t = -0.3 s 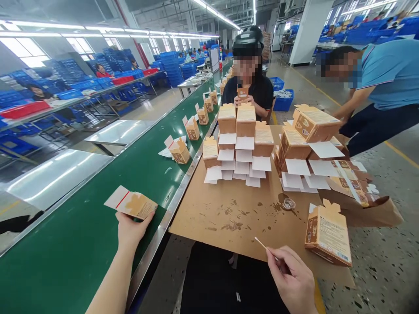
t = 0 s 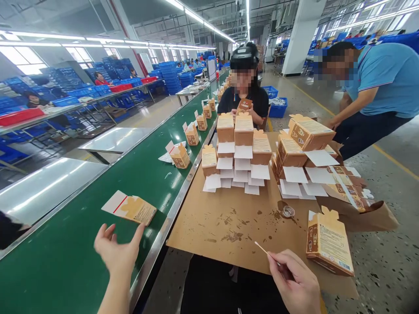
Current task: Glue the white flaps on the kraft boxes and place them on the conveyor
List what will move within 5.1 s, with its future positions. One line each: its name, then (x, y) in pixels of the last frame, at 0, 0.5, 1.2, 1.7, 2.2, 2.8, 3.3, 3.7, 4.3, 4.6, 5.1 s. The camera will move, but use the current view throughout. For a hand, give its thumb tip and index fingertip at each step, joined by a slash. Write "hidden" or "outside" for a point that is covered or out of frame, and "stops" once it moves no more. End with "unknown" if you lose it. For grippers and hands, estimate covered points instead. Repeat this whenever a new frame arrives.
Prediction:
cotton glue swab: (262, 249) (278, 248) (292, 212) (240, 245) (242, 245) (252, 248) (261, 251) (271, 248) (273, 247) (271, 246) (275, 250)
kraft box with white flaps: (209, 160) (208, 157) (176, 226) (207, 213) (215, 221) (185, 224) (138, 223) (188, 159) stops
kraft box with white flaps: hidden hidden (188, 185) (188, 185) (188, 185) (188, 185) (188, 185) (188, 185) (186, 204) (196, 213) (207, 211)
left hand: (147, 222)/(115, 225) (210, 156)/(205, 159) (172, 234)/(171, 222) (214, 223)/(200, 214) (221, 237)/(205, 218) (195, 230)/(175, 219) (156, 228)/(125, 227) (142, 231)/(113, 230) (175, 208)/(187, 197) (182, 211)/(190, 199) (206, 223)/(204, 206)
right hand: (267, 259)/(268, 265) (288, 259)/(282, 263) (293, 212)/(295, 223) (250, 247)/(245, 256) (250, 248)/(245, 260) (260, 253)/(257, 266) (268, 256)/(267, 267) (276, 253)/(276, 264) (282, 253)/(280, 265) (279, 252)/(278, 263) (282, 256)/(284, 268)

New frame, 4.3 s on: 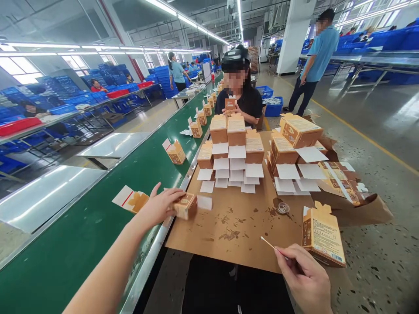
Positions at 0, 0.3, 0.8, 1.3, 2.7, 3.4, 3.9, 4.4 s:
cotton glue swab: (268, 243) (267, 243) (271, 246) (269, 246) (247, 247) (255, 242) (269, 244) (267, 241)
kraft box with white flaps: (183, 205) (192, 214) (204, 211) (200, 217) (207, 234) (136, 215) (147, 196) (147, 196)
left hand: (174, 210)/(185, 199) (180, 212)/(188, 200) (205, 224)/(202, 207) (197, 214)/(194, 212) (220, 245)/(195, 236) (152, 218)/(122, 218) (140, 215)/(121, 218) (199, 148)/(196, 152)
right hand: (277, 249)/(276, 261) (275, 248)/(274, 259) (278, 252)/(280, 264) (277, 252)/(277, 264) (253, 250)/(252, 266) (262, 247)/(261, 262) (274, 250)/(275, 262) (275, 247)/(275, 261)

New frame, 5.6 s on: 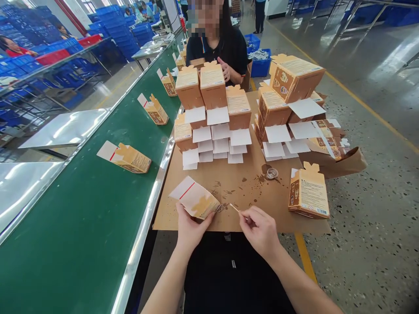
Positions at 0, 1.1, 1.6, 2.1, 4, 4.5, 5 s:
cotton glue swab: (236, 210) (255, 213) (268, 209) (274, 172) (247, 216) (267, 210) (278, 179)
kraft box with white flaps: (196, 200) (149, 111) stops
kraft box with white flaps: hidden (177, 114) hidden hidden hidden (117, 155) (117, 155)
left hand: (212, 210)/(190, 202) (123, 225)/(80, 242) unknown
right hand: (241, 212)/(240, 225) (263, 217)/(263, 228) (278, 214)/(275, 224) (272, 170)/(279, 179) (255, 219)/(252, 229) (276, 215)/(274, 223) (290, 181)/(286, 191)

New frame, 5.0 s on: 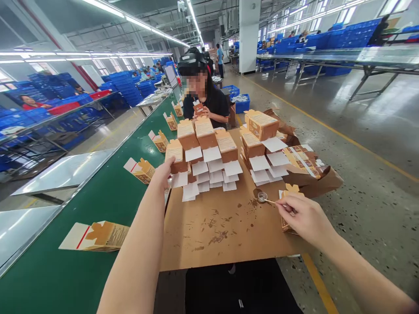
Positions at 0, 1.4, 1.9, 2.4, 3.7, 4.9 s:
cotton glue swab: (270, 201) (230, 239) (236, 246) (244, 238) (264, 231) (243, 240)
kraft box with white flaps: hidden hidden (197, 235) (102, 251) (134, 182) (134, 182)
kraft box with white flaps: hidden (184, 168) (184, 168) (184, 168) (177, 183) (199, 239)
right hand: (279, 202)/(278, 212) (237, 242)/(234, 254) (245, 247)/(243, 262) (252, 241)/(252, 252) (273, 235)/(272, 246) (251, 243)/(248, 256)

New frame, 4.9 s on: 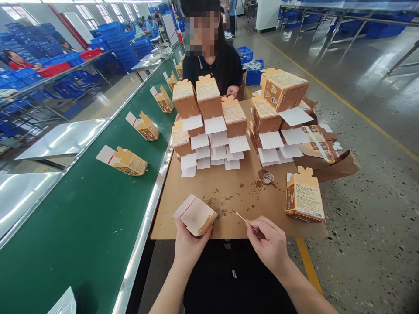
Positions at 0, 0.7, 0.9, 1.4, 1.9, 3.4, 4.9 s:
cotton glue swab: (242, 218) (243, 215) (243, 212) (254, 211) (256, 214) (243, 225) (270, 177)
kraft box with white flaps: (196, 215) (100, 210) (101, 203) (150, 103) stops
kraft box with white flaps: (181, 138) (181, 138) (181, 138) (181, 135) (172, 177) (170, 207) (113, 191)
kraft box with white flaps: hidden hidden hidden hidden (186, 146) (186, 146) (177, 176)
left hand: (209, 223)/(190, 215) (137, 207)/(107, 213) (138, 206)/(105, 215) (175, 137)/(174, 142) (175, 182)/(179, 180) (189, 213)/(166, 208) (172, 189)/(173, 189)
right hand: (250, 221)/(245, 232) (249, 219)/(249, 228) (251, 217)/(251, 226) (259, 217)/(259, 226) (261, 221)/(261, 229) (251, 230)/(250, 242) (278, 178)/(278, 188)

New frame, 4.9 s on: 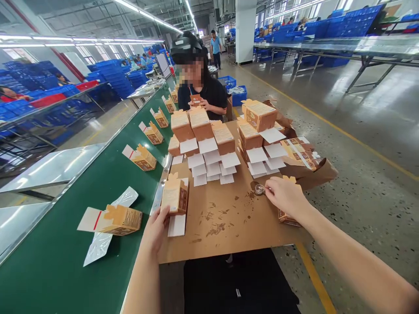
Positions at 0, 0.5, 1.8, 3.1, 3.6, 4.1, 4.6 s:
cotton glue swab: (263, 188) (266, 189) (239, 229) (252, 225) (243, 231) (220, 236) (243, 235)
kraft box with white flaps: (175, 195) (179, 214) (204, 221) (96, 226) stops
kraft box with white flaps: (181, 126) (181, 126) (181, 126) (180, 125) (185, 206) (195, 209) (202, 224)
left hand: (170, 209)/(170, 209) (191, 227)/(185, 215) (211, 231)/(199, 219) (186, 119)/(182, 128) (190, 214)/(186, 207) (207, 219)/(195, 215) (213, 233)/(196, 226)
right hand: (269, 188)/(270, 198) (272, 187)/(275, 198) (247, 231)/(244, 241) (259, 232)/(258, 239) (250, 235)/(247, 245) (226, 237)/(227, 253) (249, 238)/(250, 252)

